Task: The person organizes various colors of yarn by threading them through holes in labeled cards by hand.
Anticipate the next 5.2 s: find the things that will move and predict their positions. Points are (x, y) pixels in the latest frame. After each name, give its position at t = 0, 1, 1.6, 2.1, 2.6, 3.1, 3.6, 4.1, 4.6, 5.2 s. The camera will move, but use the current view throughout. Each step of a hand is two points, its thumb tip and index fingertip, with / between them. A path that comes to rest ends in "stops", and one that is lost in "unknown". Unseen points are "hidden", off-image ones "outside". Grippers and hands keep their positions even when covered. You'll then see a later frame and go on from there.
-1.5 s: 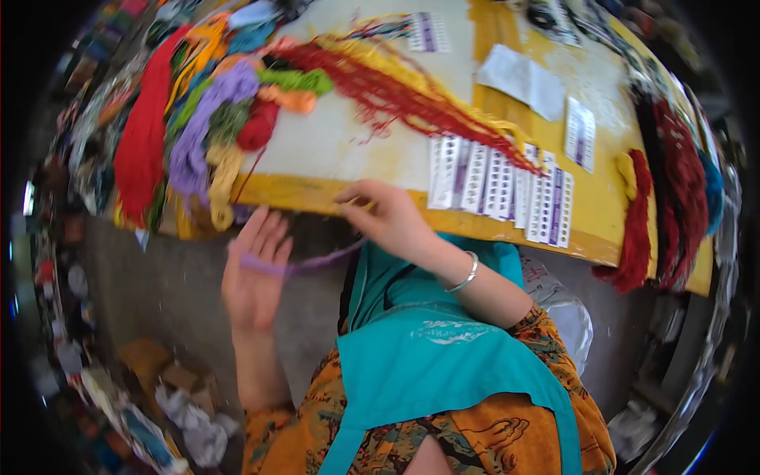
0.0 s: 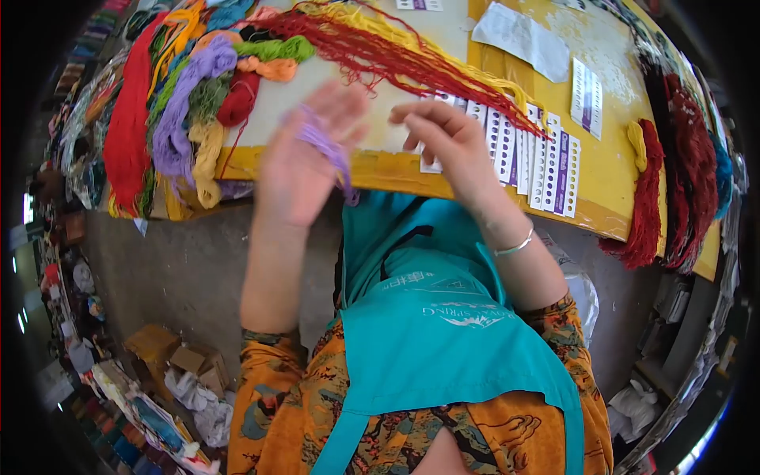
thin bundle of lavender yarn: (327, 146) (90, 286) (280, 210) (327, 185) (322, 193) (281, 206) (237, 239) (358, 124) (368, 99) (387, 90)
single lavender yarn strand: hidden hidden hidden (340, 154) (422, 132) (620, 106) (655, 129) (560, 147) (543, 146) (548, 146)
white and purple punched card: (437, 142) (437, 142) (437, 142) (437, 142) (437, 142) (437, 142) (437, 142) (437, 142) (437, 142) (456, 135)
right hand: (412, 120)/(399, 115) (282, 219)/(281, 214) (288, 211)/(286, 202) (360, 157)/(358, 161) (478, 84)/(473, 85) (663, 74)/(664, 80) unknown

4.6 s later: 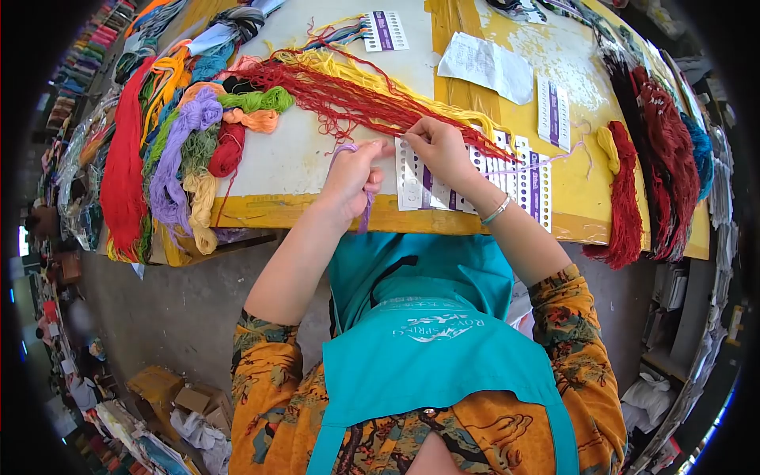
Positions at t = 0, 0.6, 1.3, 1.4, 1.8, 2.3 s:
thin bundle of lavender yarn: (344, 148) (361, 137) (353, 139) (354, 133) (293, 175) (323, 145)
single lavender yarn strand: (511, 171) (515, 171) (510, 161) (511, 160) (353, 121) (368, 130)
left hand: (378, 142)/(390, 143) (400, 141)/(405, 142) (401, 147)/(409, 160) (399, 138)/(404, 149) (297, 90)/(279, 101) (314, 102)/(333, 97)
right hand: (409, 137)/(413, 138) (409, 138)/(414, 137) (397, 132)/(409, 134) (398, 127)/(407, 132) (402, 135)/(409, 135) (400, 130)/(400, 128)

